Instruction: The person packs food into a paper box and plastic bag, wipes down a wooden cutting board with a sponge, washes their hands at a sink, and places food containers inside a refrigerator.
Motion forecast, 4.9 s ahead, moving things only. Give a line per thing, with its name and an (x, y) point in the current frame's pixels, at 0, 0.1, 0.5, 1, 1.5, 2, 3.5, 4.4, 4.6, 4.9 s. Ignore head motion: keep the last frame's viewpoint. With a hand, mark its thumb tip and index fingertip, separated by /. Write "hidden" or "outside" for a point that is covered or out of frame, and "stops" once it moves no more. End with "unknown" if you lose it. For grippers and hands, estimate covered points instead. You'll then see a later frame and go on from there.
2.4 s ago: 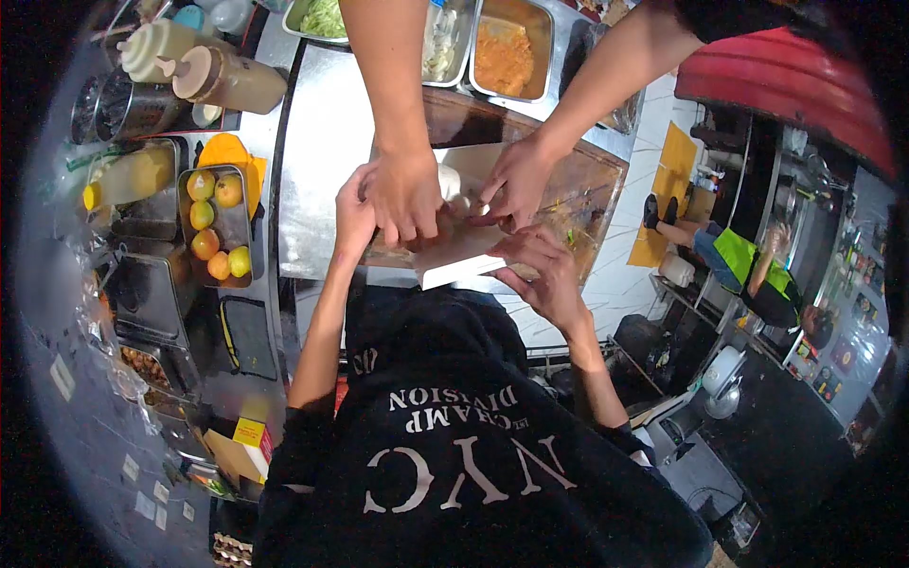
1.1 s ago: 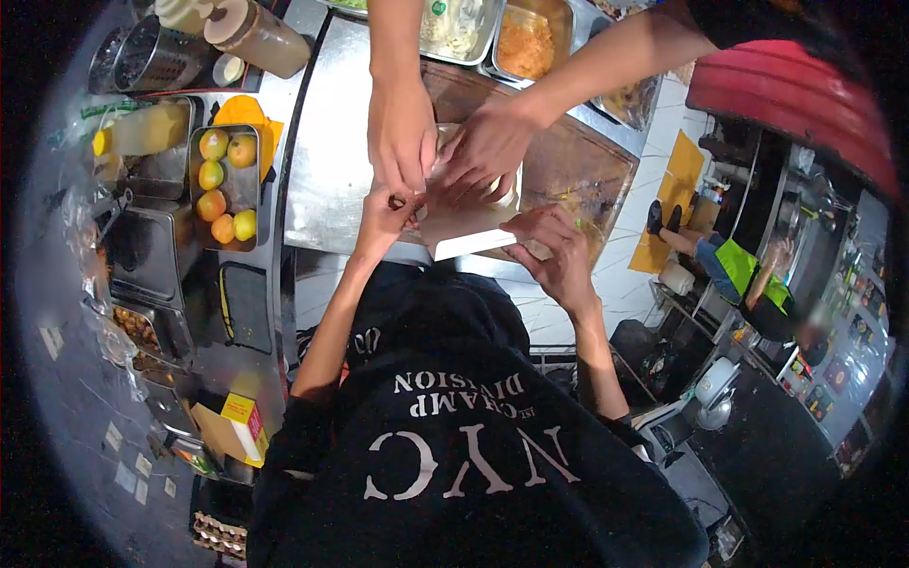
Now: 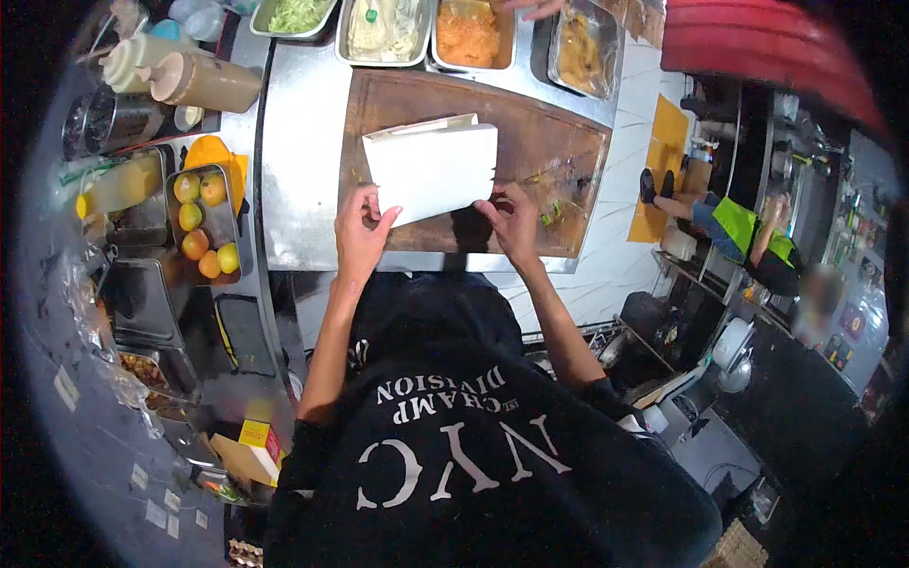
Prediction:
white paper takeout box: (432, 169) (434, 170) (428, 167) (426, 165) (426, 167) (428, 165) (423, 171) (419, 186) (418, 198) (422, 192)
left hand: (396, 209)/(379, 202) (395, 208)/(381, 201) (389, 207)/(379, 200) (382, 192)/(374, 193) (385, 182)/(375, 174) (384, 182)/(374, 176) (382, 167)/(366, 156) (394, 176)/(381, 152) (396, 182)/(384, 160) (404, 177)/(403, 154)
right hand: (479, 203)/(488, 188) (482, 201)/(489, 188) (478, 191)/(484, 186) (484, 178)/(487, 177) (476, 163)/(481, 159) (477, 162)/(482, 153) (477, 166)/(479, 156) (469, 173)/(477, 165) (475, 193)/(484, 178) (474, 192)/(481, 168)

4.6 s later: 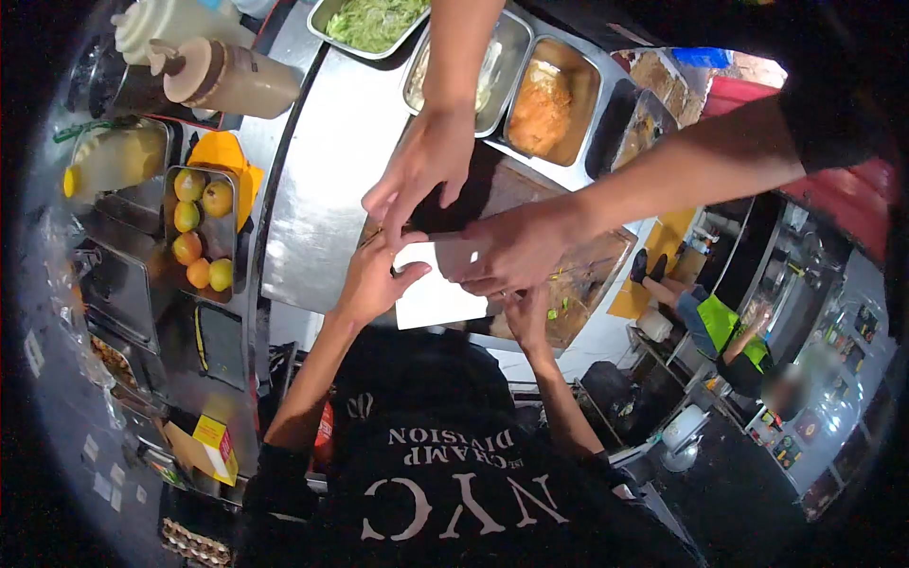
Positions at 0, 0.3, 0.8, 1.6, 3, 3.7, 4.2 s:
white paper takeout box: (442, 283) (447, 276) (428, 282) (462, 284) (473, 292) (559, 278) (520, 300)
left hand: (427, 268)/(420, 239) (435, 262)/(441, 237) (439, 258)/(442, 241) (449, 245)/(438, 240) (412, 277)/(410, 261) (451, 338)/(449, 313) (411, 234)/(414, 227)
right hand: (498, 287)/(510, 272) (497, 287)/(508, 259) (496, 290)/(504, 276) (503, 263)/(514, 241) (506, 257)/(495, 251) (596, 297)/(569, 281) (557, 327)/(541, 309)

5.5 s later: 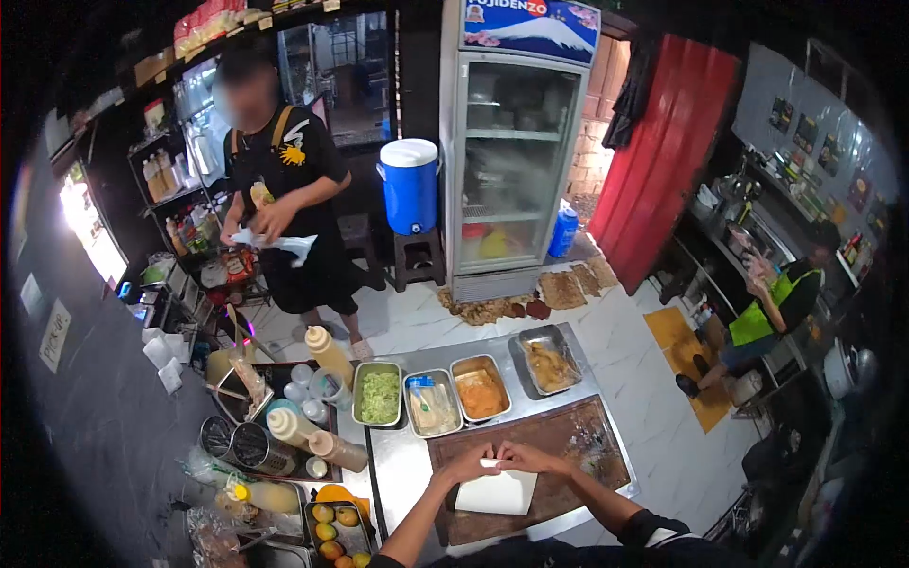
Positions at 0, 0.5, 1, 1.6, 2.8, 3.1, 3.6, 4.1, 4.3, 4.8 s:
left hand: (499, 472)/(488, 462) (487, 471)/(480, 468) (482, 469)/(482, 462) (474, 455)/(475, 447) (471, 470)/(474, 454) (483, 467)/(484, 452) (478, 470)/(480, 455) (489, 473)/(489, 467) stops

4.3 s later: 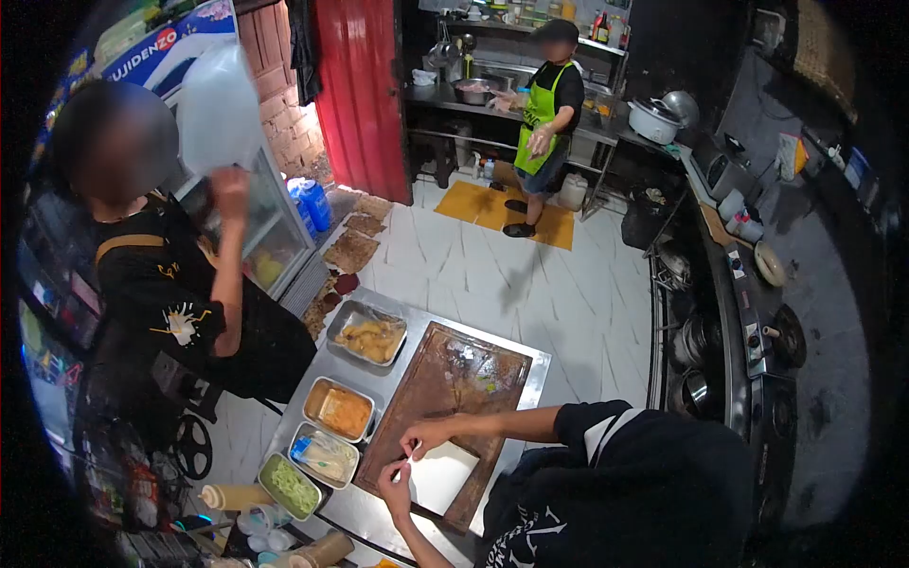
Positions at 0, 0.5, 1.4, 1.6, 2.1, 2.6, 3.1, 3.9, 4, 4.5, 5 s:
white paper takeout box: (439, 476) (439, 477) (437, 476) (436, 475) (436, 475) (437, 475) (435, 475) (410, 462) (402, 464) (402, 464) hidden
left hand: (407, 466)/(404, 463) (405, 468)/(402, 466) (392, 484)/(380, 477) (393, 485)/(383, 477) (399, 484)/(395, 480) (391, 483)/(390, 483) (405, 492)/(405, 489) (427, 525)/(424, 523) (430, 529)/(425, 527) (438, 507)/(434, 511) (432, 496)/(432, 504)
right hand: (418, 462)/(413, 455) (418, 463)/(414, 456) (415, 462)/(410, 458) (415, 461)/(411, 455) (417, 462)/(412, 457) (416, 461)/(412, 456) (411, 457)/(411, 453) (384, 423)/(374, 417) (394, 395)/(389, 390) (465, 450)/(458, 448) (496, 416)/(490, 412)

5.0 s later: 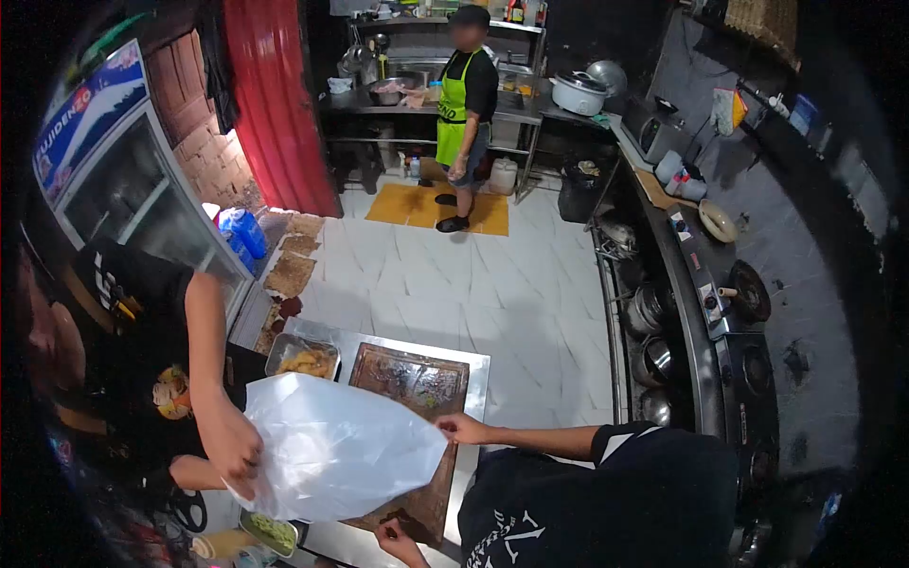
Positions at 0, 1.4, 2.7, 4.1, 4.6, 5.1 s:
left hand: (392, 519)/(395, 526) (465, 540)/(465, 543) (513, 446)/(514, 451) (492, 474)/(492, 481) (440, 505)/(442, 509) (414, 533)/(418, 540)
right hand: (436, 432)/(430, 429) (519, 470)/(513, 467) (539, 361)/(532, 360) (508, 391)/(501, 392) (460, 433)/(453, 431) (432, 455)/(427, 455)

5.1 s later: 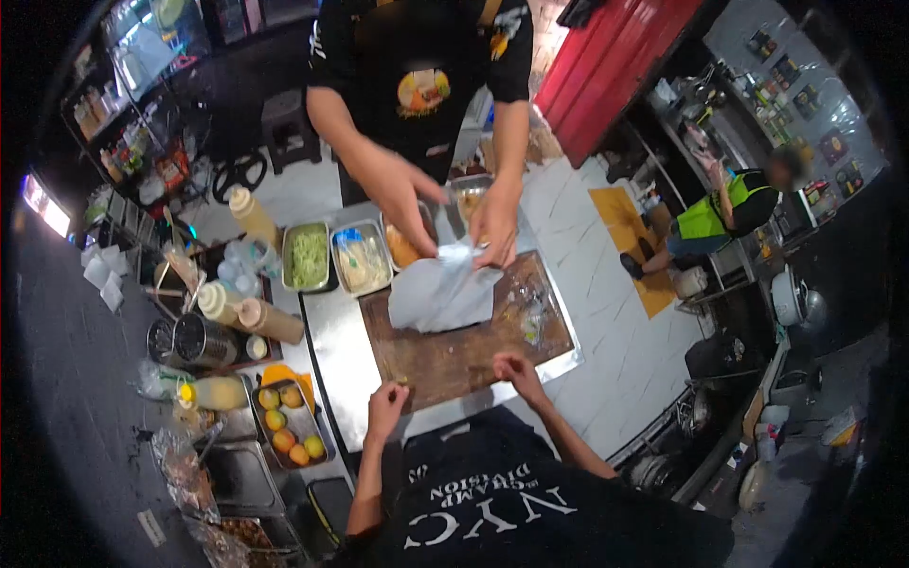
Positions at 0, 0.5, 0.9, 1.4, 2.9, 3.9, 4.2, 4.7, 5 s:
white plastic bag: (443, 294) (443, 294) (462, 284) (461, 312) (460, 318) (449, 318) (459, 317) (454, 328) (452, 327)
left hand: (406, 390)/(400, 397) (405, 344)/(401, 350) (464, 258)/(455, 254) (467, 285)/(467, 290) (474, 309)/(469, 303) (407, 265)/(406, 263) (453, 282)/(454, 275) (466, 287)/(465, 275) (459, 309)/(465, 293)
right hand: (500, 364)/(494, 360) (515, 306)/(521, 288) (512, 234)/(501, 238) (483, 266)/(482, 262) (484, 273)/(478, 267) (501, 354)/(490, 346) (508, 318)/(507, 308) (463, 313)/(456, 312) (476, 297)/(469, 297)

